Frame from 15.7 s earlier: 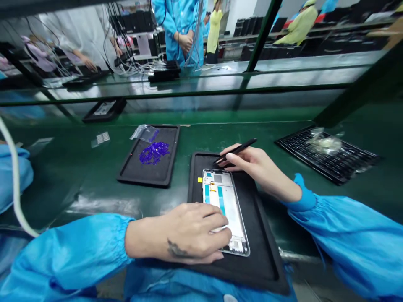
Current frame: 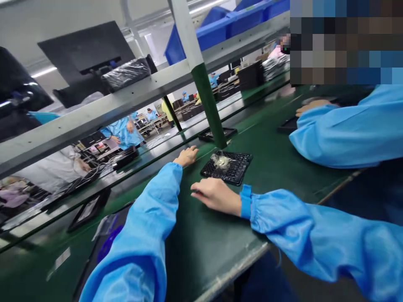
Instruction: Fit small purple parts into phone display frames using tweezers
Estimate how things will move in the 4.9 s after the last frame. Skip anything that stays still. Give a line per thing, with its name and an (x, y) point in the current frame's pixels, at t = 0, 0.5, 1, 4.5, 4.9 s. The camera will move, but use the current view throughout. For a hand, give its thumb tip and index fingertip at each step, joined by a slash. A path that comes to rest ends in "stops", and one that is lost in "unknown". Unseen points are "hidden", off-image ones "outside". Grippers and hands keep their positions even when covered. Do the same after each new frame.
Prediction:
black tweezers: (191, 176) (196, 185) (201, 195) (166, 196) (162, 194)
phone display frame: hidden hidden (195, 156) (142, 250) (142, 250)
black foam tray: (214, 135) (216, 142) (196, 158) (160, 256) (160, 256)
left hand: (199, 159)/(199, 152) (222, 154)/(221, 149) (189, 168)/(192, 165) (105, 243)/(105, 248) (115, 240)/(116, 243)
right hand: (194, 194)/(194, 192) (201, 210)/(199, 211) (197, 202)/(200, 194) (160, 197)/(166, 196) (154, 200)/(162, 197)

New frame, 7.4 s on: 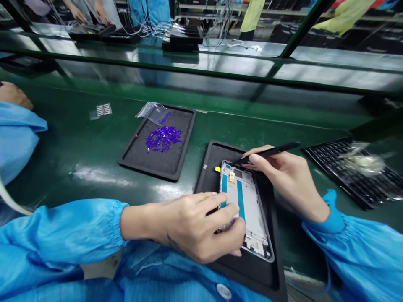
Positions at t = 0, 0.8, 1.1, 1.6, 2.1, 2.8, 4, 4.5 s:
black tweezers: (264, 154) (269, 156) (266, 157) (266, 157) (265, 156) (262, 161) (271, 153) (332, 136)
phone display frame: (246, 210) (247, 212) (247, 212) (247, 213) (247, 213) (247, 213) (237, 209) (241, 206)
left hand: (240, 252)/(237, 222) (248, 260)/(238, 224) (250, 261)/(239, 225) (250, 262)/(238, 225) (246, 263)/(238, 225) (246, 261)/(238, 226) (231, 249)/(229, 222) (229, 264)/(208, 243)
right hand: (247, 155)/(245, 157) (250, 159)/(243, 160) (248, 159)/(241, 165) (247, 158)/(241, 160) (246, 157)/(242, 158) (245, 163)/(239, 166) (255, 152)/(250, 151) (315, 129)/(297, 131)

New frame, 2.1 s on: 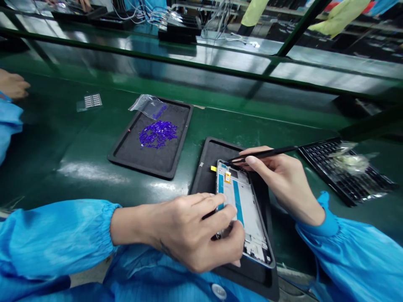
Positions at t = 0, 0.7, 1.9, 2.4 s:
black tweezers: (263, 154) (260, 160) (269, 151) (331, 135)
phone display frame: (244, 213) (244, 213) (233, 208) (237, 205)
left hand: (242, 263)/(234, 225) (242, 262)/(234, 225) (226, 247)/(224, 220) (223, 263)/(203, 242)
right hand: (244, 155)/(239, 156) (243, 161)/(236, 164) (253, 150)/(247, 149) (316, 128)/(295, 130)

